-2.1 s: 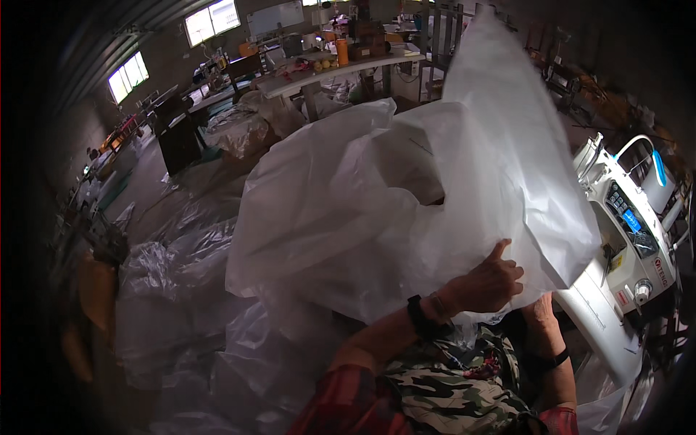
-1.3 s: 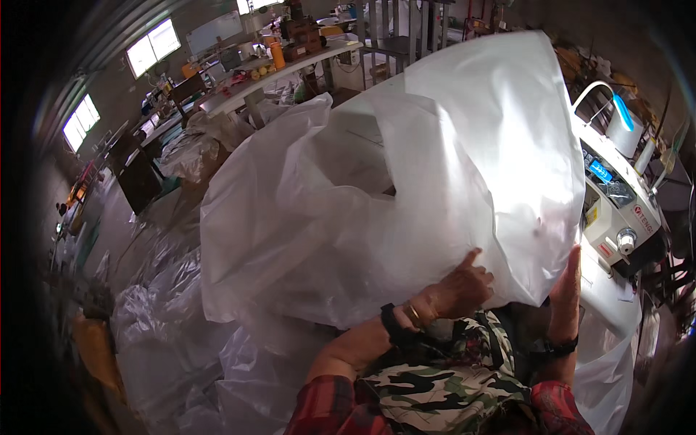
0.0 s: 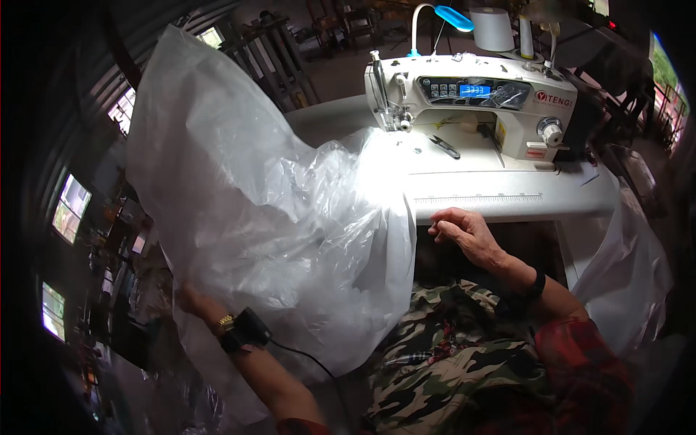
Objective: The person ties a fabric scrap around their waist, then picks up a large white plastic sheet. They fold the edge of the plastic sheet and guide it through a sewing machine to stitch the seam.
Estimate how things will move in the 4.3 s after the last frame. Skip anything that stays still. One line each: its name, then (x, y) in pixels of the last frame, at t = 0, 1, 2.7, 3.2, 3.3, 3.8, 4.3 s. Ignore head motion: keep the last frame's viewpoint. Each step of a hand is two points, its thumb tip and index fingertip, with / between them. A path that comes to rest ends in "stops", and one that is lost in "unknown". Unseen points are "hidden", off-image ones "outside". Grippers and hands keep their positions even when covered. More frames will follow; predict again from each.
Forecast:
translucent plastic-lined bag: (288, 223) (278, 229) (287, 232) (275, 222) (272, 225) (264, 232) (264, 237)
small black thread snips: (444, 146) (444, 146) (445, 141) (441, 139) (440, 139) (423, 157) (406, 153)
left hand: (181, 277)/(182, 274) (393, 192)/(386, 189) (396, 183)/(393, 188) (387, 164)/(384, 170) (384, 161)/(382, 167) (377, 158)/(378, 158) (368, 168)/(368, 158)
right hand: (441, 224)/(430, 220) (409, 255)/(422, 252) (434, 171)/(438, 160) (437, 155)/(437, 149) (439, 154)/(439, 150) (418, 165)/(420, 159) (403, 168)/(408, 162)

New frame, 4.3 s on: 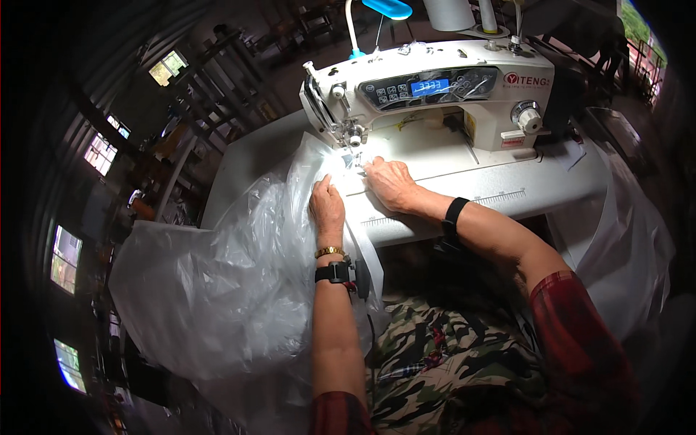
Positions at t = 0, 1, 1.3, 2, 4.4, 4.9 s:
translucent plastic-lined bag: (239, 277) (252, 289) (277, 282) (288, 280) hidden hidden
large white plastic sheet: hidden (253, 405) (253, 405) (249, 377) (223, 363) (266, 331)
small black thread snips: (364, 167) (423, 159) stops
left hand: (331, 185)/(329, 174) (338, 181)/(339, 178) (310, 339)/(307, 326) (268, 429)/(252, 425) unknown
right hand: (367, 180)/(372, 172) (380, 168)/(373, 151) (347, 204)/(343, 189) (355, 196)/(350, 183) (274, 348)/(289, 352) (169, 209)/(186, 217)

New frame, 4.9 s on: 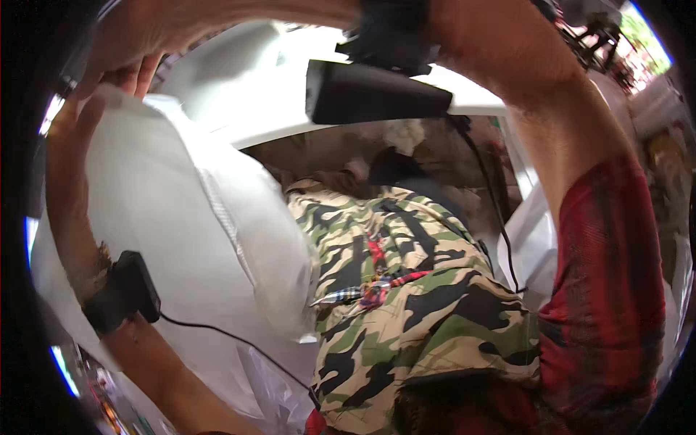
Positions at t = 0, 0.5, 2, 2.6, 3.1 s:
large white plastic sheet: (179, 228) (219, 245) (183, 222) (219, 212) (255, 179)
left hand: (88, 119)/(116, 86) (132, 122)/(131, 126) (71, 127)/(65, 118) (207, 51)/(169, 77) (188, 89)/(179, 88)

